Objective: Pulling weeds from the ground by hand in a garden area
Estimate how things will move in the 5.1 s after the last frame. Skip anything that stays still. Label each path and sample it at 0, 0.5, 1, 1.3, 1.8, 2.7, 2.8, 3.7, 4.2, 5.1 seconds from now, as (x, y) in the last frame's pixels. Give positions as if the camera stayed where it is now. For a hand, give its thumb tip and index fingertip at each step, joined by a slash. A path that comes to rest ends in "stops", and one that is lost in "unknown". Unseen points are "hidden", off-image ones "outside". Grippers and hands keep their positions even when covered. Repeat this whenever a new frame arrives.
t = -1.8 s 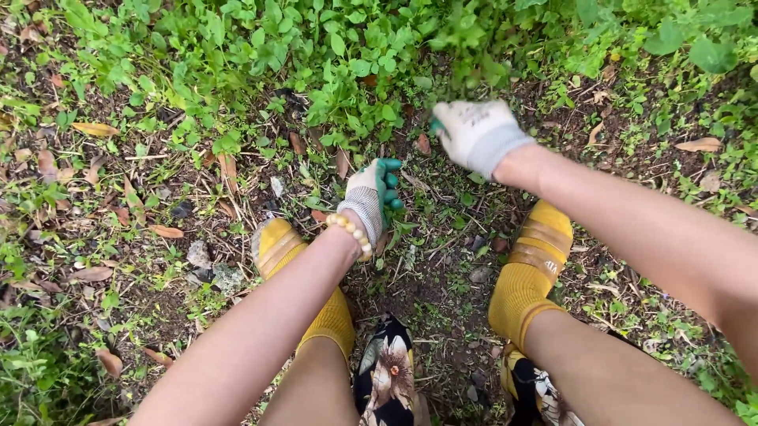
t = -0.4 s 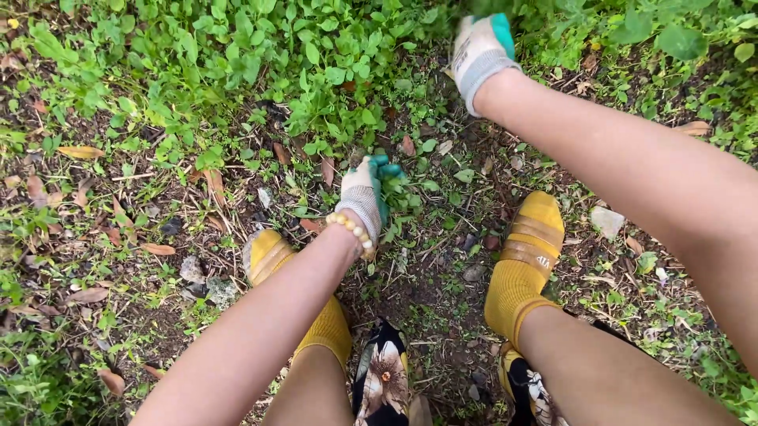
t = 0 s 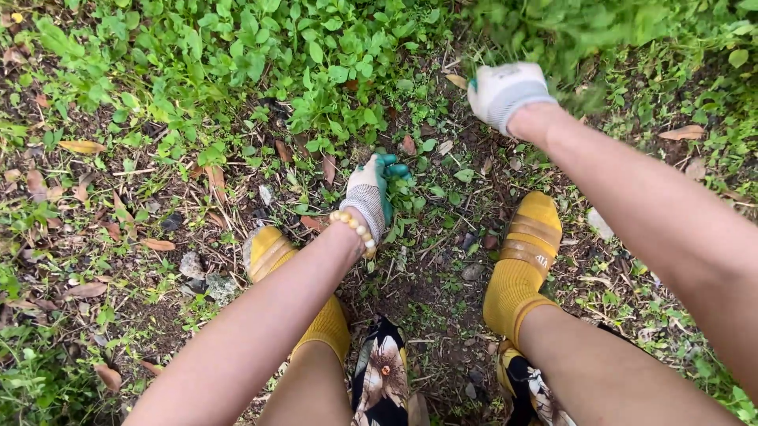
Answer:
bunch of leafy green weeds with roots: (400, 193) (434, 208) (407, 203) (404, 221) (423, 235) (400, 230) (398, 232) (406, 245) (379, 228) (388, 213)
left hand: (380, 156)/(398, 161) (409, 154)/(420, 171) (351, 161)/(365, 167) (359, 160)/(375, 166) (394, 165)/(385, 183) (339, 179)/(353, 186) (337, 177)/(350, 184) (346, 171)/(364, 172) (319, 173)/(332, 190) (344, 183)/(344, 187)
right hand: (467, 90)/(491, 99) (434, 155)/(446, 158) (465, 95)/(445, 52) (493, 74)/(507, 56) (408, 198)/(413, 182) (365, 132)/(352, 101) (347, 115)/(352, 94) (358, 209)/(351, 193) (374, 134)/(342, 96) (350, 117)/(325, 85)

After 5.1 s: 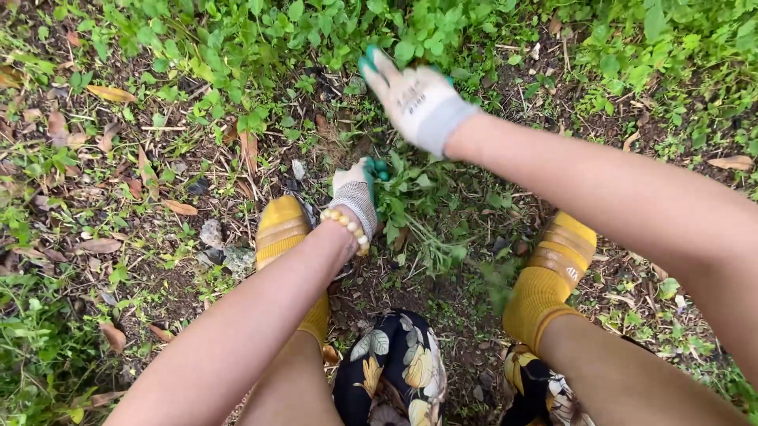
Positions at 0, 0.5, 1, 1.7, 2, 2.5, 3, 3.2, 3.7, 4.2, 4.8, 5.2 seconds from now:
bunch of leafy green weeds with roots: (409, 207) (411, 203) (412, 202) (409, 205) (412, 204) (414, 200) (415, 178) (409, 185) (404, 191) (408, 194) (405, 193) (409, 200)
left hand: (369, 169)/(368, 173) (366, 153)/(371, 167) (369, 154)/(361, 167) (363, 149)/(359, 171) (373, 151)/(361, 171) (387, 144)/(355, 164) (376, 133)/(359, 144) (374, 140)/(361, 146) (373, 148)/(354, 160) (376, 150)/(357, 163) (373, 148)/(360, 156) (376, 128)/(356, 153)
right hand: (394, 101)/(374, 63) (406, 99)/(423, 95) (446, 90)/(437, 50) (385, 134)/(387, 110) (458, 80)/(445, 37) (423, 151)/(441, 150) (419, 112)/(432, 83) (455, 93)/(469, 51) (438, 120)/(447, 108) (417, 111)/(421, 106) (473, 48)/(470, 24) (386, 147)/(392, 136)

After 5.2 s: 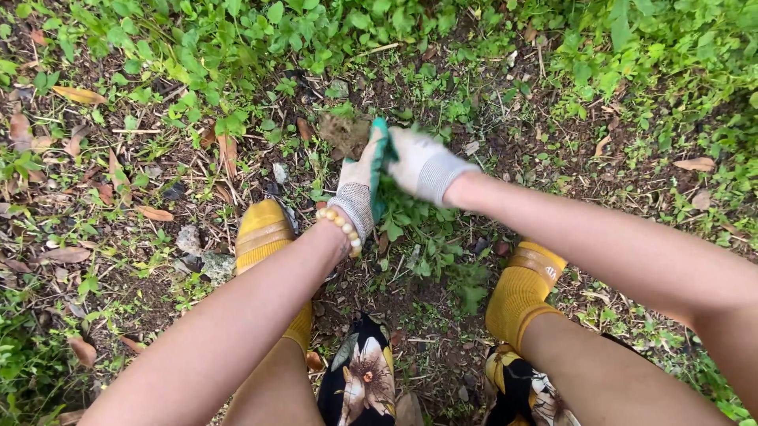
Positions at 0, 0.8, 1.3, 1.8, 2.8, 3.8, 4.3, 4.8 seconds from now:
bunch of leafy green weeds with roots: (409, 207) (404, 201) (400, 199) (401, 193) (401, 205) (431, 214) (400, 184) (405, 191)
left hand: (377, 134)/(355, 159) (369, 145)/(356, 156) (374, 143)/(366, 153) (367, 143)/(364, 164) (375, 152)/(367, 173) (420, 136)/(404, 163) (368, 134)/(358, 157) (378, 137)/(355, 155)
right hand: (388, 154)/(394, 143) (470, 48)/(476, 32) (420, 111)/(420, 101) (402, 134)/(387, 108) (434, 62)/(451, 46) (425, 166)/(433, 151) (462, 41)/outside (494, 33)/(506, 34)

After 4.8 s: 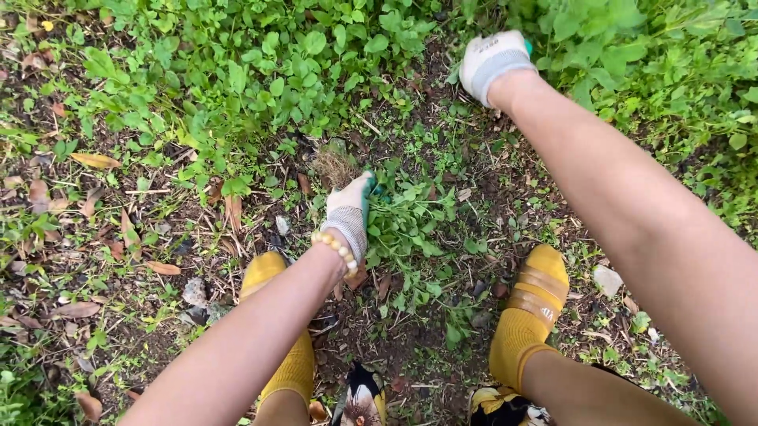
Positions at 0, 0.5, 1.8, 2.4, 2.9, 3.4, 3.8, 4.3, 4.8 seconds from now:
bunch of leafy green weeds with roots: (400, 222) (408, 235) (426, 231) (398, 220) (412, 222) (413, 222) (426, 221) stops
left hand: (369, 174)/(350, 190) (376, 165)/(370, 177) (412, 164)/(396, 183) (363, 174)/(333, 176) (391, 171)/(355, 163) (399, 172)/(355, 162) (419, 166)/(373, 155) (412, 154)/(395, 170) (423, 159)/(380, 167)
right hand: (473, 68)/(486, 67) (391, 187)/(396, 175) (439, 164)/(455, 170) (527, 112)/(533, 76) (507, 129)/(521, 134) (571, 88)/(586, 78) (499, 147)/(506, 167) (468, 150)/(463, 134) (601, 104)/(622, 103)

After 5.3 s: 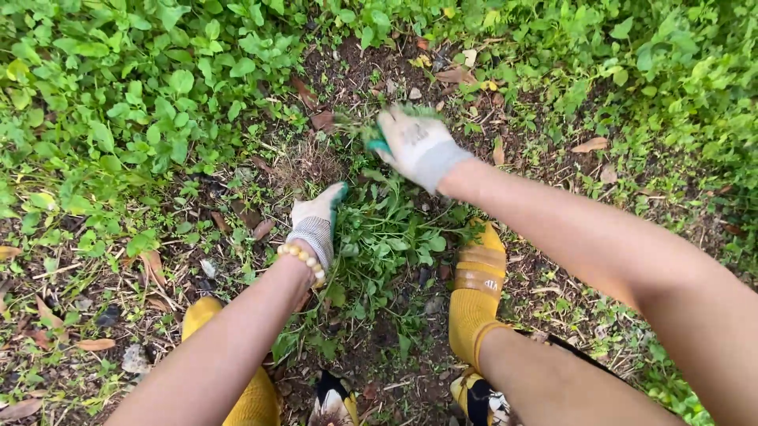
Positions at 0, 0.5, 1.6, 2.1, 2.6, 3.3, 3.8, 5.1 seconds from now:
bunch of leafy green weeds with roots: (373, 234) (369, 239) (341, 241) (343, 247) (325, 274) (311, 271) (314, 271) (255, 263)
left hand: (343, 185)/(310, 198) (340, 186)/(304, 206) (292, 193)/(292, 218) (297, 200)/(274, 223) (280, 215)/(269, 232) (251, 235)/(252, 261) (257, 236)/(248, 262) (161, 230)/(195, 239)
right hand: (380, 139)/(392, 122) (453, 46)/outside (324, 155)/(305, 137) (360, 58)/(380, 55) (290, 242)/(293, 219) (254, 123)/(233, 96) (257, 185)/(252, 169) (193, 248)/(184, 221)

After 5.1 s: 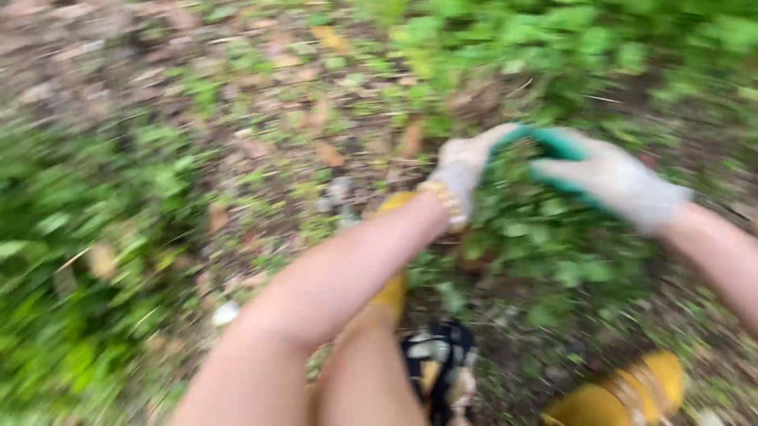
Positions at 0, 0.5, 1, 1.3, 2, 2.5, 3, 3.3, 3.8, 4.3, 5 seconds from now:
bunch of leafy green weeds with roots: (539, 213) (91, 63) (82, 198) (82, 198) hidden hidden hidden hidden hidden hidden hidden
left hand: (513, 126)/(502, 149) outside (133, 216)/(74, 209) (188, 186)/(160, 173) (504, 166)/(488, 147) (501, 143)/(521, 122) (480, 134)/(486, 112) (503, 169)/(513, 142) (562, 239)/(584, 205) (594, 290)/(632, 257) (596, 271)/(616, 253)

